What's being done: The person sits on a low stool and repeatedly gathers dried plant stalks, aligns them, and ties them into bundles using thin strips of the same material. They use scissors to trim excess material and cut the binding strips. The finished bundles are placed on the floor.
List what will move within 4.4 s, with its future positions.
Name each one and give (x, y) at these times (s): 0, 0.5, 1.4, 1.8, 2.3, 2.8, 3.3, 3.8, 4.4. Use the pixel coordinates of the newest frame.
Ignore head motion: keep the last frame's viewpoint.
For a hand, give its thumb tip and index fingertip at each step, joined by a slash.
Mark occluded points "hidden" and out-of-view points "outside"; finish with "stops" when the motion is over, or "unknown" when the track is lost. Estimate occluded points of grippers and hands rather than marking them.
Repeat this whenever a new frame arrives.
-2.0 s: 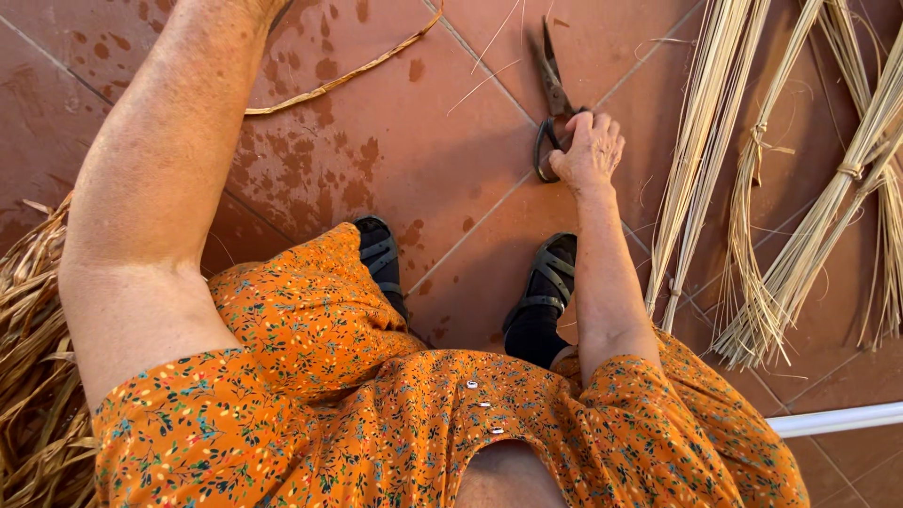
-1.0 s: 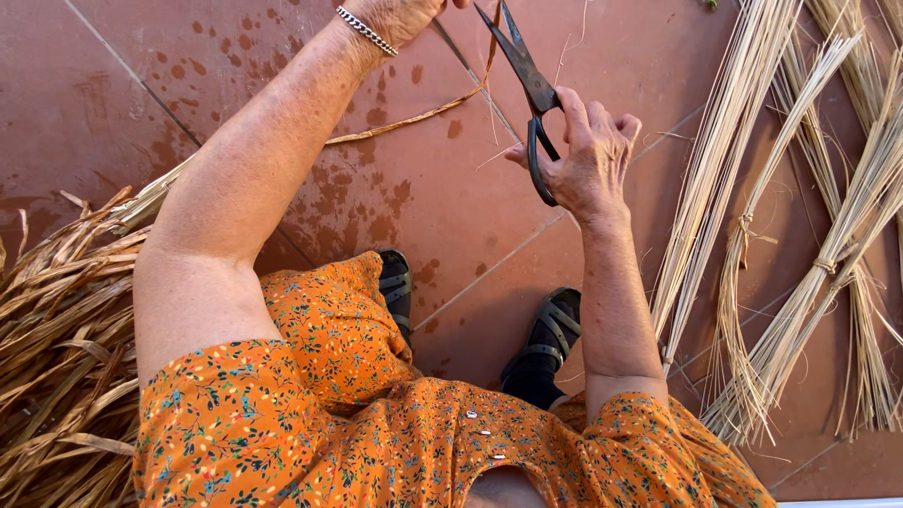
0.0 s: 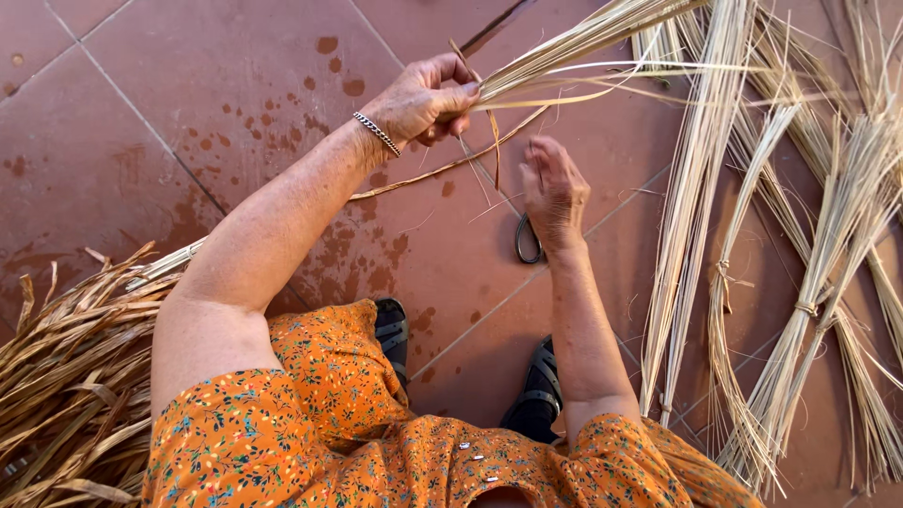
long bundle of pale stalks: (487, 90) (489, 121) (482, 124) (470, 138) (481, 124) (478, 124) (481, 121) (471, 109) (460, 117)
short brown binding strip: (490, 116) (481, 132) (475, 115) (463, 124) (463, 120) (474, 118) (474, 118) (466, 106) (459, 117)
left hand: (476, 86)/(472, 89) (476, 121)/(472, 123) (465, 117)/(469, 110) (456, 131)/(461, 121) (457, 124)/(457, 117) (462, 120)/(469, 115) (473, 121)/(465, 112) (468, 103)/(455, 94) (436, 112)/(439, 99)
right hand: (523, 167)/(535, 143) (488, 127)/(489, 120) (479, 113)/(484, 111) (469, 126)/(470, 117) (467, 128)/(470, 103) (478, 116)/(484, 98) (478, 112)/(487, 106) (473, 103)/(470, 84) (496, 128)/(495, 135)

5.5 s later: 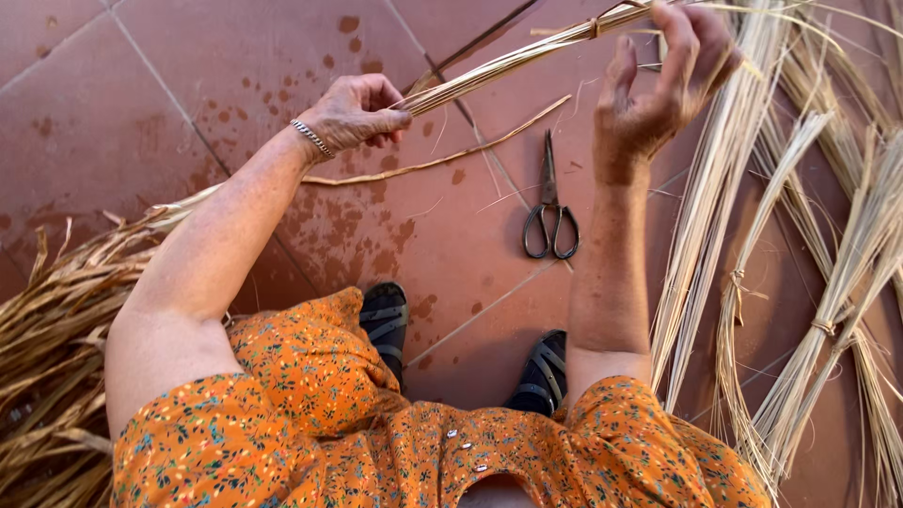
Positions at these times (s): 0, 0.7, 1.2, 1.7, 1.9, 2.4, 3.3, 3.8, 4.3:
long bundle of pale stalks: (522, 56) (540, 51) (512, 126) (546, 86) (534, 62) (415, 104) (403, 93) (421, 117) (419, 112)
short brown binding strip: (595, 25) (548, 50) (473, 147) (421, 141) (397, 138) (329, 130) (260, 142) hidden hidden
left hand: (410, 119)/(403, 113) (387, 115)/(382, 146) (397, 206)/(399, 181) (332, 152)/(336, 152) (270, 132)/(268, 121) (270, 66)/(260, 25) (455, 100)/(453, 92) (446, 122)/(445, 128) (443, 122)/(436, 136)
right hand: (632, 40)/(646, 26) outside unknown

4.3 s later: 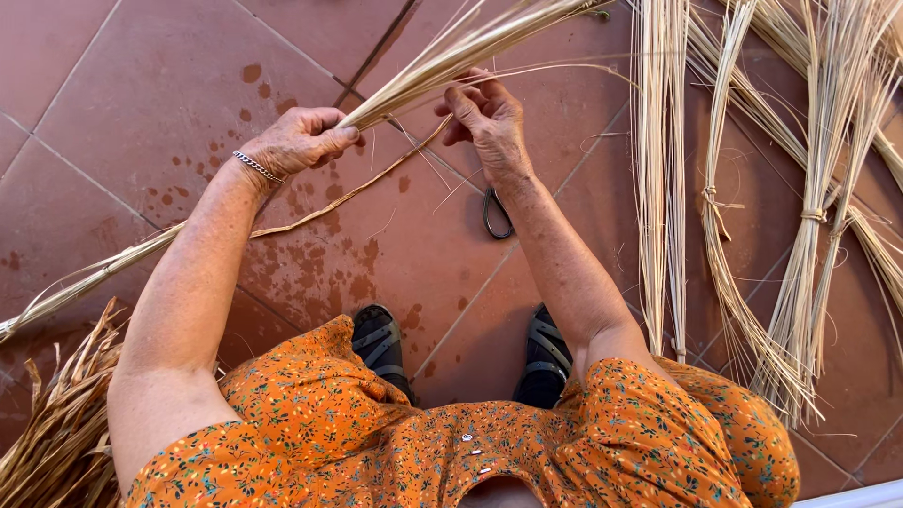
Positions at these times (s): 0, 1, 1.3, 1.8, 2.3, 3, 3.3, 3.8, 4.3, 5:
black metal scissors: (494, 206) (502, 157) (595, 93) (598, 64) (607, 67) (612, 43) (615, 45) (589, 45) (523, 61) (526, 57)
long bundle of pale stalks: (332, 130) (299, 113) (291, 109) (291, 114) (284, 112) (293, 121) (297, 125) (298, 117) (297, 113) (292, 119)
left hand: (358, 132)/(358, 147) (320, 106)/(320, 133) (308, 105)/(305, 132) (305, 112)/(301, 141) (301, 108)/(298, 131) (309, 128)/(309, 121) (313, 135)/(312, 123) (300, 112)/(305, 127) (306, 111)/(307, 111) (311, 113)/(302, 113)
right hand: (449, 96)/(450, 76) (491, 171)/(513, 148) (587, 99)/(569, 92) (611, 72)/(570, 59) (584, 82)/(579, 62) (609, 54)/(591, 33) (607, 54)/(581, 51) (567, 65)/(568, 35) (489, 91)/(527, 50) (501, 76)/(507, 66)

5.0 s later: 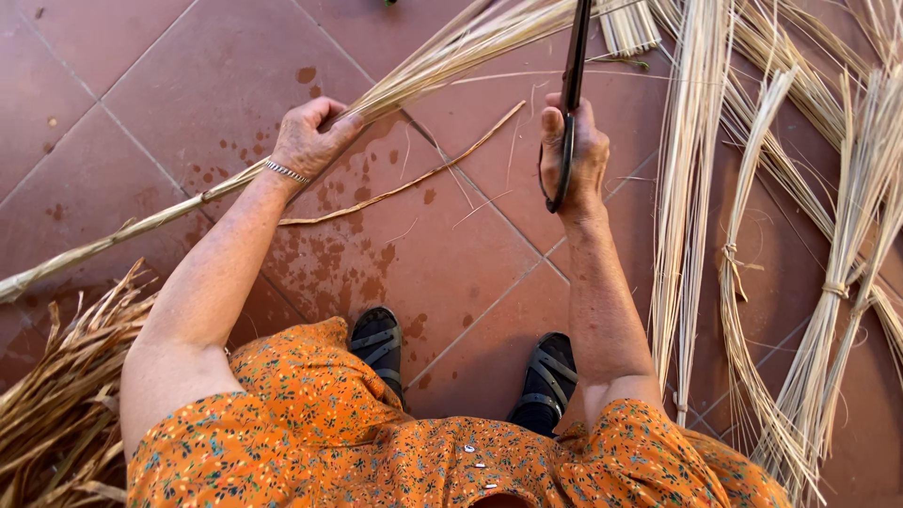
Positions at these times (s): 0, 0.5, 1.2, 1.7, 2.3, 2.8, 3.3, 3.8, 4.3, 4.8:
black metal scissors: (570, 99) (519, 101) (502, 109) (497, 114) (495, 119) (504, 124) (603, 90) (549, 103) (536, 72) (500, 94)
long bundle of pale stalks: (339, 124) (325, 106) (321, 113) (324, 118) (328, 115) (329, 114) (313, 112) (297, 111) (297, 122) (305, 123)
left hand: (357, 122)/(349, 120) (353, 100)/(349, 100) (359, 107)/(348, 98) (365, 110)/(350, 104) (354, 93)/(350, 102) (360, 99)/(352, 104) (336, 86)/(336, 100) (308, 81)/(316, 104) (309, 101)/(312, 128) (314, 92)/(333, 115)
right hand: (543, 113)/(550, 105) (486, 138)/(526, 98) (472, 151)/(519, 103) (481, 155)/(520, 99) (475, 161)/(507, 109) (484, 154)/(505, 130) (592, 107)/(587, 71) (570, 116)/(527, 97) (554, 77)/(507, 72) (479, 101)/(478, 104)

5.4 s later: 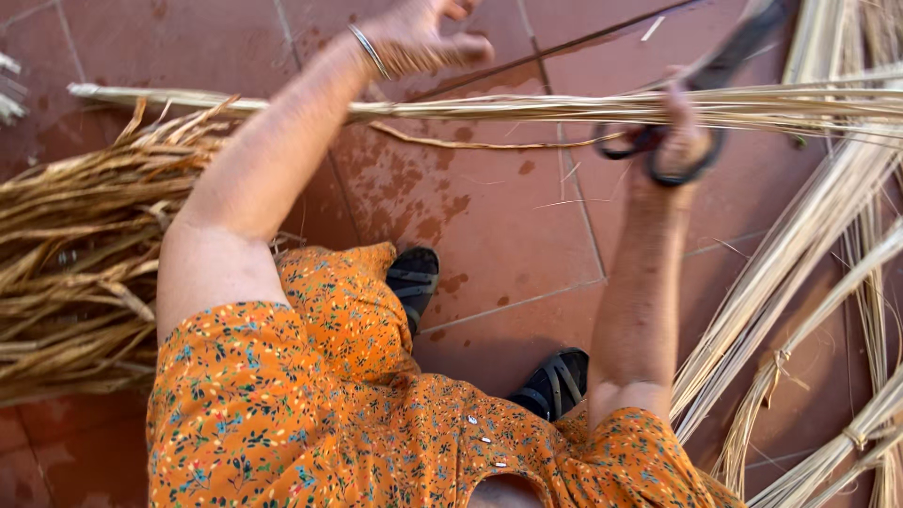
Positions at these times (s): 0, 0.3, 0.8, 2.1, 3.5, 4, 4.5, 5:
black metal scissors: (691, 93) (839, 134) (774, 104) (585, 214) stops
long bundle of pale stalks: (522, 109) (483, 89) outside outside (447, 82) stops
short brown binding strip: hidden (482, 102) hidden outside outside stops
thick bundle of pale stalks: (783, 233) (783, 233) (783, 233) (783, 233) hidden (645, 151) (607, 144) (578, 127)
left hand: (483, 81)/(473, 4) (377, 141)/(371, 99) outside (381, 51)/(383, 10) (497, 100)/(498, 101) (523, 176)/(517, 182) (521, 164)/(519, 183) (504, 154)/(511, 164)
right hand: (680, 78)/(680, 63) (902, 75)/(868, 61) (787, 86)/(750, 100) (559, 243)/(588, 227) unknown

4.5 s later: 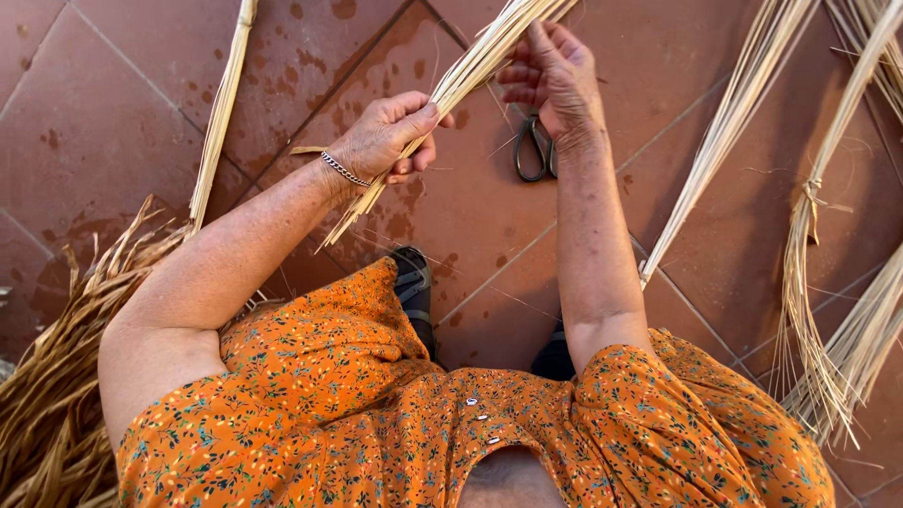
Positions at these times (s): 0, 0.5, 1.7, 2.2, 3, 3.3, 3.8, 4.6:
thick bundle of pale stalks: (494, 45) (465, 39) (497, 45) (483, 50) (461, 9) outside outside outside
thin bundle of pale stalks: (734, 120) (734, 120) (734, 120) (734, 120) (734, 120) (734, 120) (766, 65) (879, 123)
left hand: (436, 108)/(447, 127) (415, 105)/(429, 112) (396, 111)/(419, 120) (394, 151)/(403, 137) (395, 107)/(383, 113) (337, 59)/(332, 81) outside outside
right hand: (535, 14)/(521, 20) (535, 11)/(534, 37) outside outside outside (594, 14)/outside (744, 99)/(748, 110) (852, 119)/(863, 157)

